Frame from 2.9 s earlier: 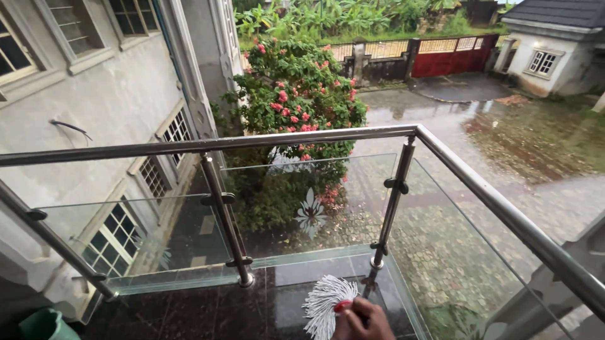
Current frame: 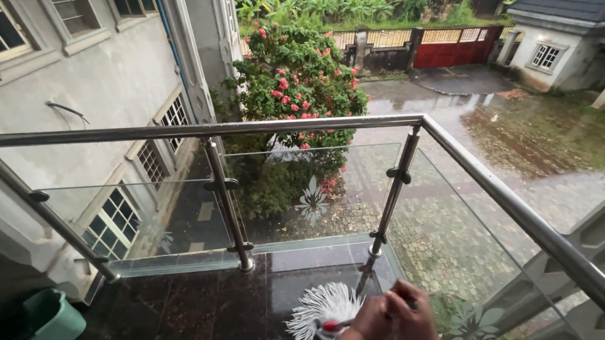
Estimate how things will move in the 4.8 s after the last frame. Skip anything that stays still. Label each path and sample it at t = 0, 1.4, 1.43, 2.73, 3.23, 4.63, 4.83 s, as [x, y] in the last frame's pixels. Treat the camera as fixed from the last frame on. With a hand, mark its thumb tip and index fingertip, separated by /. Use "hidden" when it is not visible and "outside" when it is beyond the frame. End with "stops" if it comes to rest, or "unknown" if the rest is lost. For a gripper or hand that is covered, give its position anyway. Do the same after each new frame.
white string mop with red cap: [330, 324] [295, 336] [303, 335] [305, 310] [299, 319] [289, 328] [280, 303]
right hand: [387, 294]/[390, 303] [331, 322]/[333, 318] [330, 324]/[332, 316] [352, 295]/[355, 301] [361, 307]/[362, 307] outside [315, 331]/[322, 332]

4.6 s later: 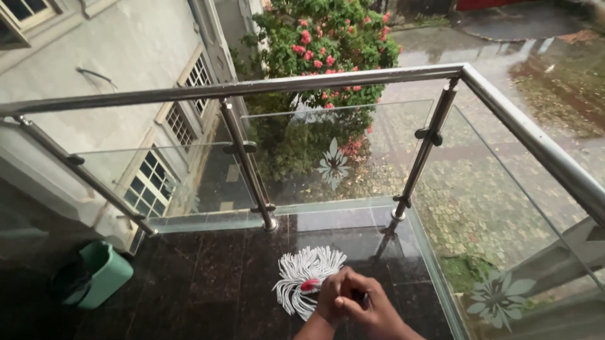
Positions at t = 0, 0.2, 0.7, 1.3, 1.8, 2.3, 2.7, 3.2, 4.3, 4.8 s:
white string mop with red cap: [310, 284] [302, 261] [317, 293] [303, 257] [303, 303] [289, 267] [298, 299] [293, 264] [282, 257] [233, 305]
left hand: [361, 288]/[353, 283] [353, 278]/[350, 279] [366, 286]/[365, 285] [368, 267]/[365, 263] [377, 283]/[374, 268] [348, 269]/[344, 268] [362, 269]/[357, 264] [341, 261]/[337, 256] [327, 268]/[328, 263] [304, 286]/[305, 275]
right hand: [338, 303]/[345, 299] [335, 288]/[342, 290] [345, 286]/[354, 283] [351, 264]/[356, 271] [369, 263]/[371, 268] [342, 267]/[342, 273] [348, 254]/[356, 265] [323, 261]/[331, 267] [304, 256]/[310, 268] [286, 260]/[294, 273]

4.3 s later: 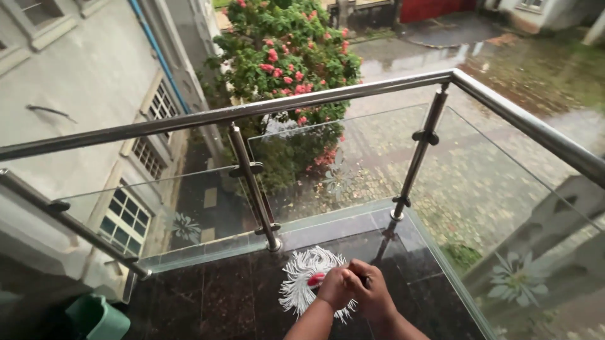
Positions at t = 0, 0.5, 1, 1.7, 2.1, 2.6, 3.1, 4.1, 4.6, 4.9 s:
white string mop with red cap: [316, 280] outside [257, 311] outside [318, 331] outside [393, 325] [422, 326] outside outside
left hand: [360, 282]/[359, 277] [347, 306]/[344, 294] [318, 316]/[316, 311] [341, 331]/[337, 328] [381, 324]/[375, 320] outside/[442, 337] [455, 328]/[454, 323] [482, 339]/[478, 332] outside outside/[476, 338]
right hand: [345, 274]/[353, 285] [332, 282]/[342, 293] [298, 329]/[301, 332] [315, 333]/[329, 339] [377, 328]/[381, 337] [440, 326]/outside [454, 330]/[457, 338] outside outside outside

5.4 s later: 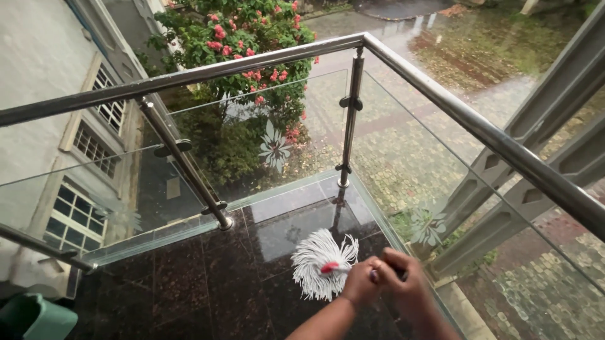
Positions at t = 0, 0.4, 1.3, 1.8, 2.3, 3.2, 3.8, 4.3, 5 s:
white string mop with red cap: [329, 268] [343, 289] [339, 285] [331, 243] [328, 271] [359, 267] [375, 249] [352, 287] [307, 245]
left hand: [389, 274]/[386, 269] [391, 288]/[395, 281] [405, 281]/[407, 273] [378, 277]/[374, 268] [377, 280]/[375, 275] [412, 287]/[408, 282] [410, 288]/[408, 285] [434, 307]/[424, 305] [369, 279]/[357, 283]
right hand: [377, 264]/[381, 274] [373, 272]/[384, 279] [412, 256]/[417, 272] [373, 270]/[374, 277] [359, 273]/[366, 280] [403, 265]/[408, 273] [406, 280]/[410, 290] [461, 273]/[465, 291] [370, 288]/[375, 296]

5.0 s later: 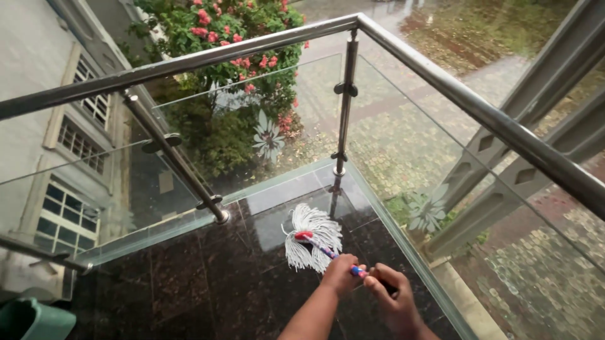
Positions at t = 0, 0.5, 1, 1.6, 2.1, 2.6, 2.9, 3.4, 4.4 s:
white string mop with red cap: [304, 236] [299, 280] [277, 251] [267, 272] [267, 295] [242, 273] [223, 288] [196, 332] outside
left hand: [367, 268]/[355, 272] [367, 277]/[355, 279] [340, 263]/[330, 271] [319, 266]/[314, 267] [319, 272]/[316, 270] [296, 282]/[294, 276] [282, 284]/[282, 279] [256, 304]/[257, 301] [238, 332]/[236, 328]
right hand: [369, 279]/[374, 286] [380, 280]/[381, 280] [342, 272]/[346, 268] [312, 279]/[316, 283] [313, 278]/[321, 280] [287, 295]/[286, 293] [270, 294]/[270, 287] [223, 329]/[228, 331] outside

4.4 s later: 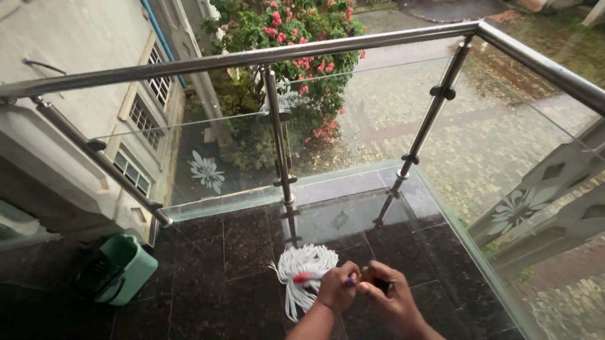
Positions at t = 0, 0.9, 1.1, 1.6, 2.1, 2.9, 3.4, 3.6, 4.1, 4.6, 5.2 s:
white string mop with red cap: [302, 279] [290, 284] [281, 261] [290, 295] [297, 295] [311, 314] [310, 267] [316, 291] [333, 279] [342, 289] [365, 264]
left hand: [357, 277]/[355, 275] [351, 280]/[341, 276] [334, 274]/[332, 269] [356, 284]/[352, 283] [353, 289]/[350, 283] [368, 298]/[370, 291] [359, 286]/[358, 286] [375, 293]/[372, 290] [375, 291]/[373, 287] [389, 304]/[393, 305] [382, 280]/[381, 289]
right hand: [360, 285]/[364, 285] [340, 283]/[349, 285] [327, 280]/[335, 284] [353, 274]/[364, 282] [349, 287]/[353, 293] [357, 292]/[364, 299] [351, 294]/[360, 296] [372, 288]/[374, 288] [357, 296]/[364, 297] [373, 304]/[384, 305] [369, 304]/[378, 307]

